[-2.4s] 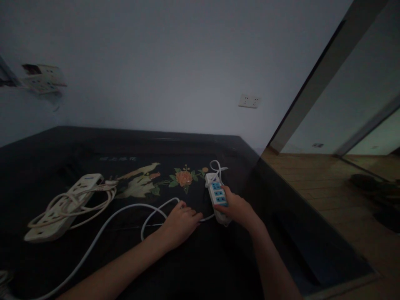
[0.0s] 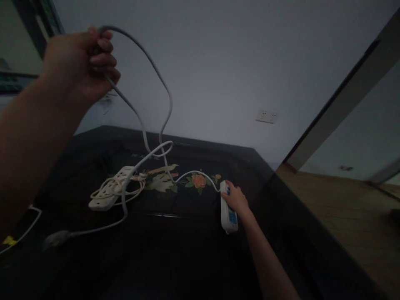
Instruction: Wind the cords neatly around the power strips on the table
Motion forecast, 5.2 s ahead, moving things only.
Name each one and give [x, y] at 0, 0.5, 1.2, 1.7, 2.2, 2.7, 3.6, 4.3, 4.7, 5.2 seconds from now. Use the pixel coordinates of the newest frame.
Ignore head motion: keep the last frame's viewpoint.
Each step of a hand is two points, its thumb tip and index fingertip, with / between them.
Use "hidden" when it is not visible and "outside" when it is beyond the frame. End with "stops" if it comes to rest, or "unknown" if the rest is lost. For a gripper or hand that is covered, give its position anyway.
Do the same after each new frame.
white power strip with blue sockets and cord: [229, 208] [236, 233] [231, 230] stops
left hand: [105, 32]/[111, 34] [111, 5]/outside [198, 2]/[197, 21] [200, 62]/[183, 59] [179, 69]/[174, 86] [167, 104]/[166, 104] [182, 160]/[185, 152] [87, 204]/[86, 204] [88, 230]/[88, 230] [152, 217]/[161, 205]
right hand: [223, 192]/[227, 181] [228, 217]/[224, 198] [214, 167]/[218, 148] [200, 189]/[196, 174] [195, 173]/[195, 179] [234, 126]/[232, 129] unknown

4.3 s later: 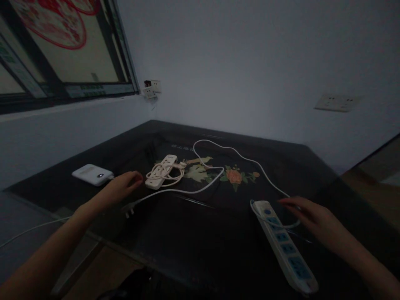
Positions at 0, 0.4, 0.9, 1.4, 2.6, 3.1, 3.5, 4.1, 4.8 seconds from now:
white power strip with blue sockets and cord: [282, 242] [282, 242] [285, 241] [286, 239] [235, 188] [233, 188] [230, 183] [231, 183] [247, 189]
left hand: [145, 182]/[143, 182] [145, 202]/[145, 203] [192, 203]/[199, 195] [212, 203]/[217, 195] [230, 199]/[226, 189] [229, 198]/[229, 192] [226, 192]/[227, 191] [227, 193]/[229, 190] [240, 207]/[243, 201]
right hand: [291, 210]/[280, 205] [296, 223]/[281, 211] [275, 213]/[270, 209] [262, 223]/[263, 199] [243, 200]/[236, 198] [249, 198]/[242, 198] [234, 207]/[227, 202] [236, 205]/[231, 200] [253, 193]/[249, 181]

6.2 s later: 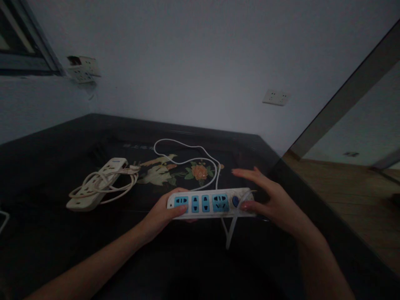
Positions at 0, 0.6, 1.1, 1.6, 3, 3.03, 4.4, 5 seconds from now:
white power strip with blue sockets and cord: [211, 203] [203, 211] [200, 211] [199, 209] [196, 204] [196, 205] [200, 225] [200, 221]
left hand: [191, 208]/[191, 198] [184, 205]/[186, 195] [184, 199]/[186, 193] [185, 197]/[185, 190] [185, 196]/[176, 176] [185, 196]/[176, 176] [194, 211]/[185, 184] [195, 209]/[192, 193]
right hand: [237, 201]/[232, 174] [209, 218]/[205, 210] [200, 208]/[193, 201] [197, 204]/[190, 195] [217, 201]/[206, 194] [216, 202]/[206, 194] [195, 215]/[190, 204] [198, 212]/[194, 199]

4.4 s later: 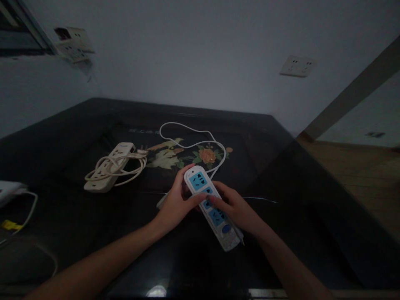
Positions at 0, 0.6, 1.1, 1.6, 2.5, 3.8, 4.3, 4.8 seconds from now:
white power strip with blue sockets and cord: [212, 207] [212, 203] [204, 198] [205, 194] [221, 191] [216, 191] [218, 194] [222, 193]
left hand: [206, 193]/[194, 167] [206, 191]/[202, 176] [198, 185]/[195, 175] [197, 181]/[187, 199] [196, 190]/[191, 207] [198, 183]/[200, 192] [199, 187]/[201, 194] [202, 188]/[203, 196]
right hand: [207, 197]/[201, 187] [210, 195]/[205, 182] [204, 200]/[200, 178] [205, 196]/[205, 178] [228, 189]/[216, 181] [224, 181]/[214, 179] [223, 183]/[212, 178] [225, 183]/[213, 186]

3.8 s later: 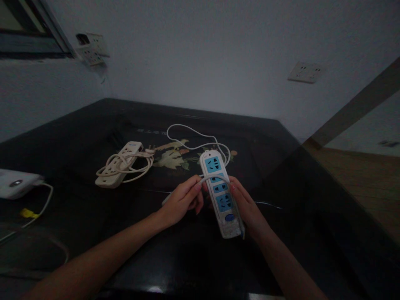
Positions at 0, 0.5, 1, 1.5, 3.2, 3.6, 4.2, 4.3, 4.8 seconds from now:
white power strip with blue sockets and cord: [221, 193] [223, 195] [227, 195] [230, 199] [253, 166] [185, 211] [195, 186] [204, 182] [234, 159]
left hand: [204, 183]/[205, 192] [204, 187]/[206, 194] [208, 188]/[208, 197] [206, 195]/[208, 210] unknown
right hand: [229, 183]/[219, 180] [229, 184]/[218, 179] [230, 185]/[219, 188] [236, 185]/[219, 194] [264, 134]/[222, 154] [200, 198]/[172, 208] [185, 182]/[190, 184] [193, 170]/[191, 167] [226, 150]/[222, 155]

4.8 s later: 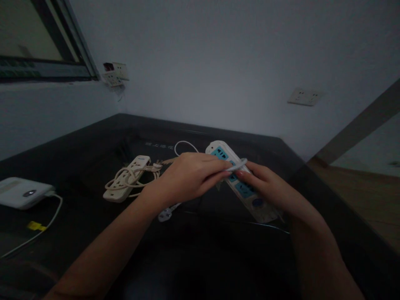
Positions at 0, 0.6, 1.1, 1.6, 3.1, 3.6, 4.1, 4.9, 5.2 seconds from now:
white power strip with blue sockets and cord: [241, 181] [267, 173] [269, 174] [260, 185] [246, 177] [230, 263] [218, 217] [235, 160] [241, 152]
left hand: [228, 174]/[231, 170] [239, 173]/[234, 182] [243, 177]/[234, 189] [223, 181]/[217, 182] unknown
right hand: [234, 172]/[229, 175] [266, 161]/[248, 166] [274, 156]/[248, 168] [265, 160]/[234, 178] [274, 181]/[229, 176] [280, 262]/[237, 240] [225, 223]/[227, 222] [242, 163]/[236, 165] [251, 154]/[239, 161]

